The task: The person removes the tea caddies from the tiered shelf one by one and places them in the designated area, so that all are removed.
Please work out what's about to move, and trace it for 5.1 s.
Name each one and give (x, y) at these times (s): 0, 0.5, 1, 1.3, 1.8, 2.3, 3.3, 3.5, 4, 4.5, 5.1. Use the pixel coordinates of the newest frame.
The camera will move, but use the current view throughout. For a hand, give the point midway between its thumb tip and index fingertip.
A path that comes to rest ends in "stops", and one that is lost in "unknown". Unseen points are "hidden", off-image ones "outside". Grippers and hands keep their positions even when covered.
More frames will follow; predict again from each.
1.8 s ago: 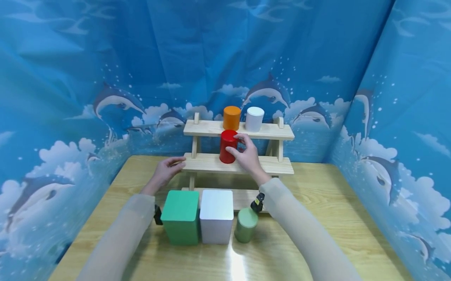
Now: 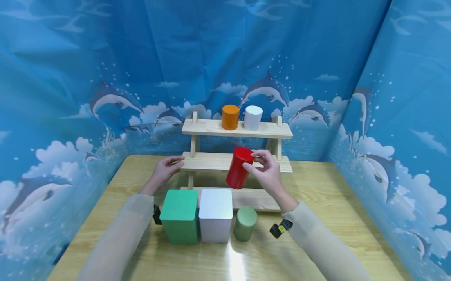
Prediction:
red cylindrical tea caddy: (240, 168) (253, 178) (268, 190) (272, 195) (272, 211) (268, 219) (267, 223) stops
right hand: (248, 160) (264, 171) (278, 184) (282, 190) (280, 206) (275, 217) (276, 224) (278, 222) (282, 213) (283, 205) (281, 187)

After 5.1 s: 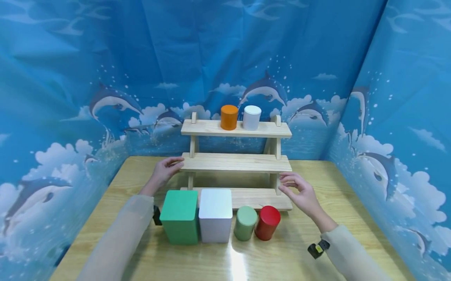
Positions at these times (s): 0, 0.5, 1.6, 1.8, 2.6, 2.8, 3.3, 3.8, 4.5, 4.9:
white cylindrical tea caddy: (252, 118) (252, 118) (252, 118) (252, 118) (252, 118) (252, 118) (252, 117) (252, 118) (256, 120) (257, 125)
right hand: (280, 186) (273, 169) (264, 133) (264, 129) (259, 113) (256, 111) (252, 114) (253, 114) (257, 116) (260, 121)

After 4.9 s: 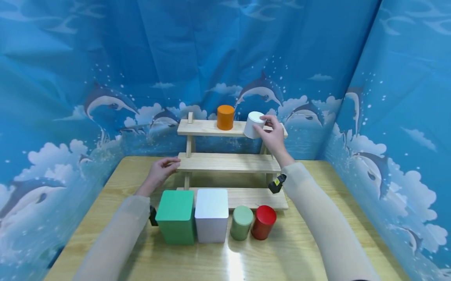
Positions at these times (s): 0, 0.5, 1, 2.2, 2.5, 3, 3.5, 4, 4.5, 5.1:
white cylindrical tea caddy: (254, 125) (255, 134) (255, 141) (277, 167) (286, 176) (293, 191) (291, 208) (286, 220) (283, 225) (283, 227)
right hand: (257, 121) (259, 130) (260, 139) (284, 169) (293, 178) (300, 195) (297, 212) (291, 225) (288, 230) (289, 232)

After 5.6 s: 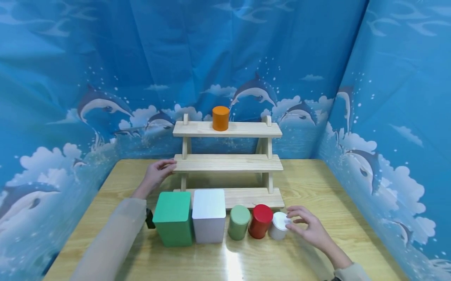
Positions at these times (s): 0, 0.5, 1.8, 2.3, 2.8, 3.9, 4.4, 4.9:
right hand: (286, 222) (286, 214) (273, 188) (263, 181) (256, 170) (244, 138) (237, 128) (231, 117)

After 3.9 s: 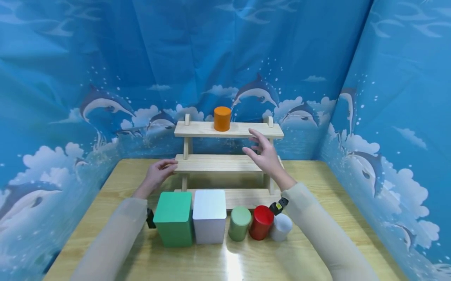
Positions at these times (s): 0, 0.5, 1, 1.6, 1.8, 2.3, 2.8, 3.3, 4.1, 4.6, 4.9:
orange cylindrical tea caddy: (222, 119) (222, 119) (222, 119) (222, 119) (222, 118) (222, 119) (224, 121) (225, 123) (226, 130) (225, 138) (229, 144)
right hand: (246, 139) (238, 128) (232, 118) (226, 110) (224, 111) (222, 114) (222, 116) (224, 118) (228, 125) (228, 133) (233, 139)

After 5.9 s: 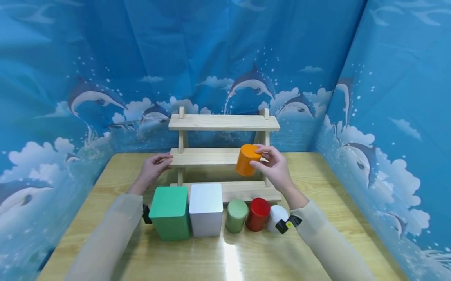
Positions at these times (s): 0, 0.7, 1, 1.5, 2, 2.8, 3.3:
orange cylindrical tea caddy: (248, 160) (269, 174) (279, 181) (296, 191) (302, 204) (298, 215) (296, 216)
right hand: (254, 157) (276, 172) (285, 179) (302, 190) (308, 203) (301, 216) (300, 217)

